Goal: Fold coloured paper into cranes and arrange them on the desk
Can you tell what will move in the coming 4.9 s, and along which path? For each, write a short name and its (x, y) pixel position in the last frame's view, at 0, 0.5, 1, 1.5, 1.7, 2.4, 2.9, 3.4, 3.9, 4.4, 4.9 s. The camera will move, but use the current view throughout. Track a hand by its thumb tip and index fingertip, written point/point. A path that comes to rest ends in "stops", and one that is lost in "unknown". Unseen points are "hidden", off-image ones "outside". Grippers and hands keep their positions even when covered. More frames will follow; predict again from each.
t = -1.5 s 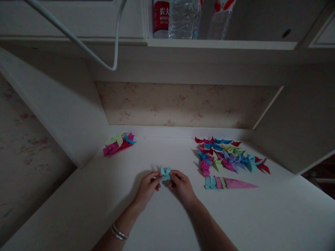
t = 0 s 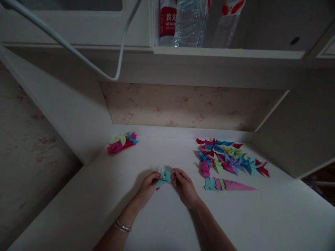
small light blue paper pinwheel: (165, 177) (169, 182) (172, 175) (168, 177) (169, 176) (169, 180) (170, 181) stops
left hand: (163, 178)/(162, 182) (167, 189)/(169, 187) (162, 176)/(163, 183) (167, 179)/(167, 178) (167, 178)/(168, 178) (165, 176)/(166, 175) (167, 179)/(167, 180) (167, 182)/(167, 180) (167, 180)/(168, 179) (167, 182)/(167, 181) (167, 183)/(167, 183)
right hand: (177, 174)/(174, 170) (175, 186)/(171, 174) (177, 177)/(174, 177) (171, 185)/(168, 184) (171, 185)/(167, 182) (175, 183)/(169, 179) (175, 181)/(175, 178) (172, 180)/(170, 179) (172, 179)/(170, 181) (175, 180)/(171, 179) (175, 183)/(171, 182)

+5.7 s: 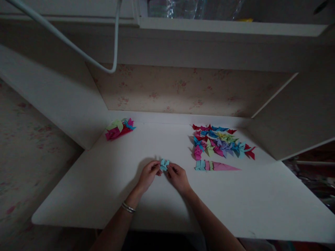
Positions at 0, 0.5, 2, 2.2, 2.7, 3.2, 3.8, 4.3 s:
small light blue paper pinwheel: (164, 165) (164, 165) (213, 155) (209, 153) (206, 153) stops
right hand: (168, 166)/(165, 167) (168, 166)/(165, 167) (218, 159)/(216, 157) (214, 155)/(212, 154) (211, 155)/(208, 152) (215, 156)/(211, 152) (184, 164)/(183, 167) (167, 173)/(167, 181)

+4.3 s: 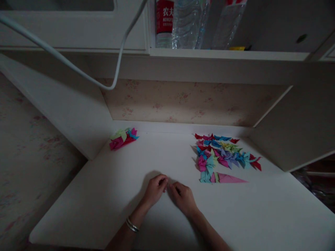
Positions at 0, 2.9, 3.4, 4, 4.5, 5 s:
large light green paper pinwheel: (121, 135) (129, 131) (156, 164) (165, 175) (165, 179) (164, 179)
left hand: (169, 179)/(170, 181) (127, 138)/(130, 138) (147, 169)/(148, 166) (154, 181)/(156, 177) (157, 175)/(155, 172) (158, 177)/(157, 175)
right hand: (172, 185)/(171, 194) (170, 180)/(171, 187) (173, 179)/(171, 182) (173, 185)/(170, 175) (172, 187)/(169, 176) (176, 180)/(173, 174)

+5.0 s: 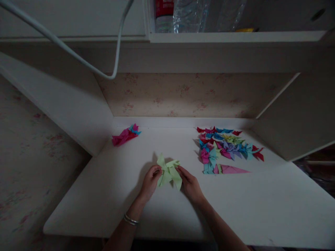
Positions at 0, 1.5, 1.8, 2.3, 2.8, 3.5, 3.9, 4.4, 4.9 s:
large light green paper pinwheel: (169, 172) (169, 172) (169, 173) (169, 172) (169, 172) (218, 194) (222, 196) (225, 195) (222, 190)
left hand: (162, 171)/(162, 169) (163, 174)/(162, 170) (163, 173)/(162, 169) (163, 173)/(162, 169) (163, 173)/(161, 168) (212, 194)/(210, 190) (219, 197)/(215, 190) (224, 207)/(218, 190) (222, 206)/(218, 191)
right hand: (180, 173)/(176, 167) (179, 174)/(177, 174) (179, 174)/(177, 175) (179, 174)/(177, 176) (182, 173)/(179, 176) (247, 197)/(242, 198) (247, 194)/(242, 196) (247, 194)/(242, 197) (247, 199)/(241, 199)

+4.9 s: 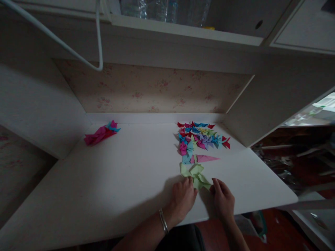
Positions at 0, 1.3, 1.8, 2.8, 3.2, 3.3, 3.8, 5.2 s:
left hand: (195, 190)/(192, 178) (149, 172)/(153, 178) (149, 174)/(152, 178) (149, 174)/(152, 178) (149, 174)/(153, 178) (149, 174)/(152, 178) (149, 174)/(152, 179) (124, 177)/(126, 184)
right hand: (214, 181)/(211, 182) (150, 171)/(150, 179) (150, 172)/(150, 179) (150, 172)/(150, 179) (150, 172)/(150, 179) (150, 172)/(150, 179) (150, 173)/(150, 179) (105, 149)/(104, 147)

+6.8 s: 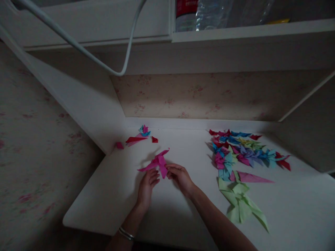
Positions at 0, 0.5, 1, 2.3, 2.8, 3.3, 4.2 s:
large magenta paper pinwheel: (158, 162) (175, 177) (189, 188) (186, 176) stops
left hand: (149, 171)/(154, 171) (173, 180)/(173, 172) (185, 191)/(186, 186) (183, 177)/(184, 175) (183, 179)/(182, 176) stops
right hand: (168, 168)/(165, 167) (192, 187)/(190, 181) (199, 189)/(195, 185) (192, 179)/(189, 179) (192, 181)/(189, 179) (191, 180)/(188, 179) (193, 177)/(188, 179)

